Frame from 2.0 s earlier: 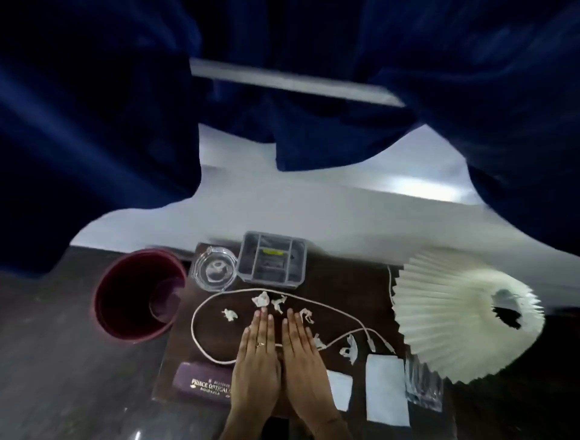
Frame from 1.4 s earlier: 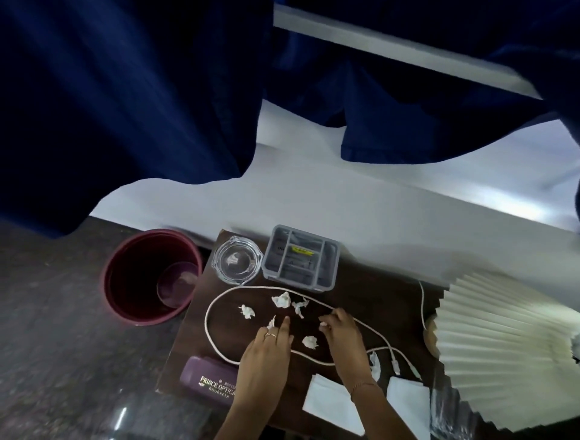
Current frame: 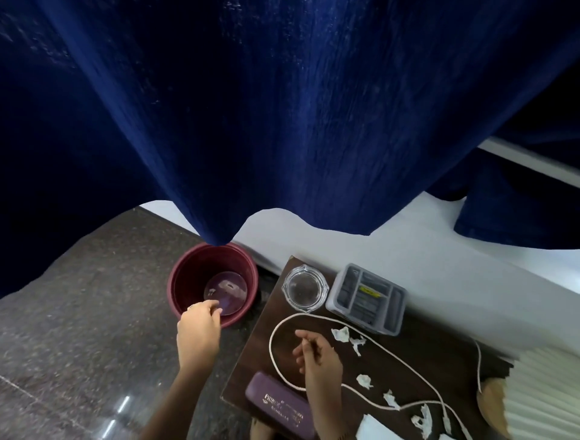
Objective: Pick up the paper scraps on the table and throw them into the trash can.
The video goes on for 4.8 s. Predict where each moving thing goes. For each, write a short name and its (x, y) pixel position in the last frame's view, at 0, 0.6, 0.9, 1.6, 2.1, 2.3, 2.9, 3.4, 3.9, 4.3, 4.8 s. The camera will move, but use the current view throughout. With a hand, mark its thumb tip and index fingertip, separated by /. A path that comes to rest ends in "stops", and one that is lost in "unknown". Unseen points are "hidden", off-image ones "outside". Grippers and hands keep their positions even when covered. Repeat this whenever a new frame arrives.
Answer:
crumpled white paper scrap: (391, 398) (388, 399) (378, 384) (245, 314) (223, 300) hidden hidden hidden hidden hidden hidden
crumpled white paper scrap: (423, 421) (423, 421) (423, 421) (423, 421) (423, 421) (423, 421) (418, 421) (399, 402) (325, 364) (255, 327) (224, 290)
left hand: (218, 310)/(217, 303) (313, 369)/(314, 365) (330, 374)/(337, 373) (244, 311)/(242, 303) (204, 289)/(201, 288) (245, 312)/(242, 312) (336, 375)/(341, 374) (346, 382)/(350, 382) (328, 355)/(328, 359) (254, 325)/(252, 319) (207, 277)/(209, 287)
right hand: (303, 343)/(294, 336) (389, 398)/(385, 385) (382, 386)/(393, 391) (300, 337)/(298, 336) (319, 352)/(313, 351) (346, 368)/(341, 365) (422, 424)/(422, 405) (401, 402)/(415, 404) (329, 363)/(337, 364) (317, 348)/(316, 337) (319, 353)/(315, 343)

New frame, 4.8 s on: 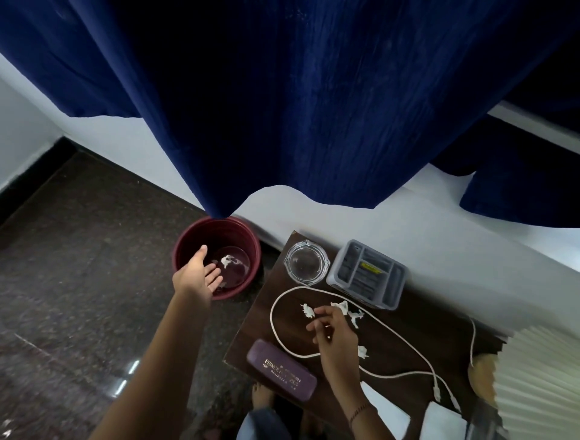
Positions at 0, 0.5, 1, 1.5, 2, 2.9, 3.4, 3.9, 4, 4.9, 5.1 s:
crumpled white paper scrap: (362, 352) (362, 352) (359, 352) (360, 353) (349, 347) (233, 268) hidden hidden hidden hidden hidden
crumpled white paper scrap: (356, 318) (356, 318) (356, 318) (356, 318) (356, 318) (356, 318) (354, 322) (350, 332) (349, 337) (276, 308) (232, 282)
left hand: (210, 247)/(212, 258) (283, 312)/(291, 317) (314, 338)/(320, 344) (325, 340)/(327, 341) (314, 347)/(318, 343) (215, 274)/(218, 273) (267, 305)/(274, 306) (287, 320)/(291, 319) (291, 324)/(296, 322) (277, 313)/(275, 310) (235, 285)/(232, 280)
right hand: (318, 323)/(314, 313) (372, 349)/(361, 344) (362, 350)/(358, 344) (362, 349)/(362, 342) (345, 347)/(347, 345) (310, 342)/(306, 338) (350, 324)/(340, 320) (361, 340)/(348, 328) (354, 337)/(347, 330) (293, 313)/(285, 305) (288, 316)/(278, 308)

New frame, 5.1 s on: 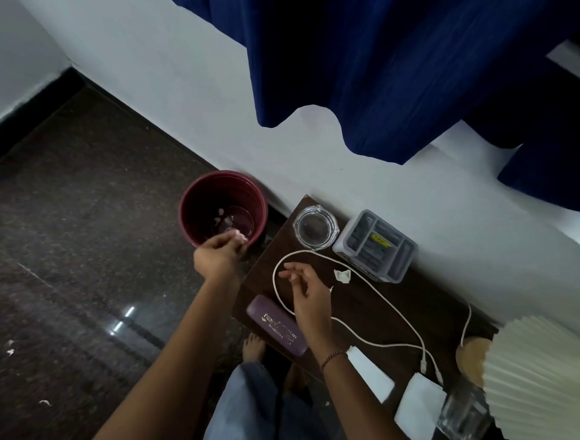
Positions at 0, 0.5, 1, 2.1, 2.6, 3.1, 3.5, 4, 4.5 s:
crumpled white paper scrap: (343, 276) (343, 276) (339, 275) (293, 275) (241, 238) (246, 223) (249, 213) stops
crumpled white paper scrap: (331, 289) (331, 289) (331, 289) (331, 289) (331, 289) (331, 289) (331, 289) (329, 292) (288, 274)
left hand: (244, 238)/(241, 233) (253, 257)/(256, 253) (292, 292)/(296, 289) (294, 271)/(298, 278) (243, 238)/(238, 236) (217, 222)/(227, 233) (269, 267)/(274, 275) (284, 285)/(286, 288) (292, 278)/(292, 278)
right hand: (294, 275)/(285, 265) (314, 287)/(302, 278) (348, 297)/(339, 281) (301, 280)/(297, 265) (298, 271)/(297, 254) (316, 276)/(309, 266) (338, 305)/(330, 292) (329, 307)/(328, 290) (297, 298)/(288, 273)

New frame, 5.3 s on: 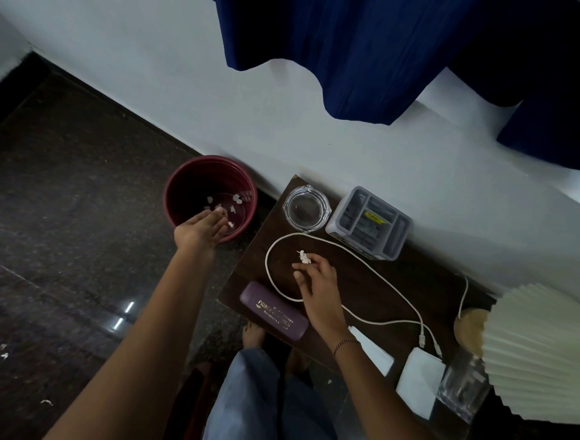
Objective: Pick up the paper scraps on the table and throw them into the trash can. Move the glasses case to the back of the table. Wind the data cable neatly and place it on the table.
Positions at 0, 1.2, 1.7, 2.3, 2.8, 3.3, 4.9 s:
crumpled white paper scrap: (304, 258) (264, 245) (225, 214) hidden hidden hidden hidden
purple glasses case: (274, 311) (274, 311) (274, 311) (275, 313) (390, 302) (418, 287) (430, 264)
left hand: (222, 210)/(215, 212) (261, 247)/(258, 241) (212, 230)/(219, 217) (245, 283)/(249, 283) (361, 289)/(354, 277) (398, 282)/(390, 258) (419, 329)/(431, 305)
right hand: (297, 271)/(292, 264) (273, 253)/(279, 223) (317, 282)/(310, 271) (309, 328)/(305, 315) (424, 328)/(431, 311) (443, 311)/(452, 301) (430, 328)/(425, 313)

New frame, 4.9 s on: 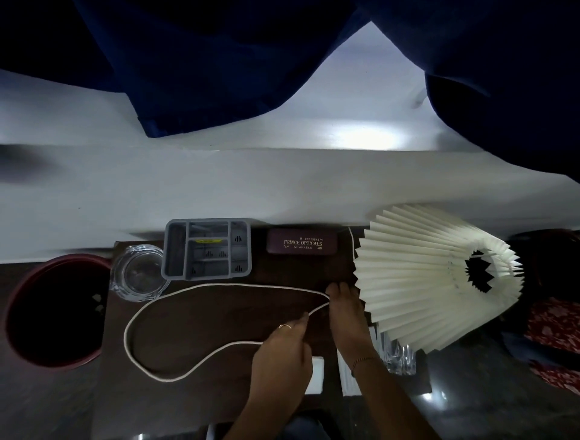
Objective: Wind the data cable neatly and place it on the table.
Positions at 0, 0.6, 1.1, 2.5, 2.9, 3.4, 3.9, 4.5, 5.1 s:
white data cable: (245, 285) (245, 282) (228, 282) (210, 344) (181, 385) (146, 380) (141, 399) (143, 327) (121, 328)
left hand: (301, 331)/(306, 295) (279, 329)/(291, 315) (272, 309)/(288, 326) (202, 416)/outside outside outside outside outside/(55, 420) outside
right hand: (339, 303)/(330, 289) (329, 298)/(323, 284) (270, 353)/(269, 330) (174, 422)/(157, 420) outside outside outside outside outside

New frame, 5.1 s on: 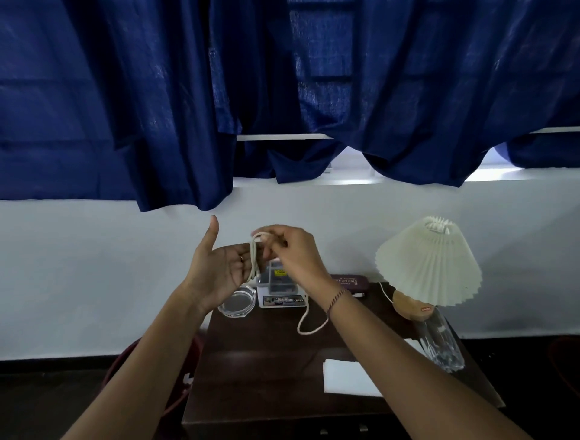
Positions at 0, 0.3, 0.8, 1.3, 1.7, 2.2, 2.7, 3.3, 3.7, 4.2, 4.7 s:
white data cable: (254, 259) (261, 265) (256, 247) (225, 245) (216, 262) (248, 262) (291, 280) (345, 280) (347, 280) (346, 301) (349, 309)
left hand: (221, 218)/(273, 251) (221, 220)/(283, 254) (200, 209)/(269, 225) (164, 222)/(223, 221) (162, 237)/(215, 241) (201, 230)/(262, 249) (239, 230)/(313, 263) (303, 216)/(371, 265) (306, 226)/(358, 265) (315, 239)/(363, 288) (315, 246)/(381, 298)
right hand: (263, 233)/(254, 232) (263, 236)/(264, 232) (261, 274)/(253, 267) (268, 294)/(241, 274) (253, 261)/(237, 257) (247, 217)/(253, 208) (287, 250)/(289, 245) (344, 292)/(341, 296) (343, 320)/(326, 321) (365, 281)/(359, 311) (345, 267)/(353, 273)

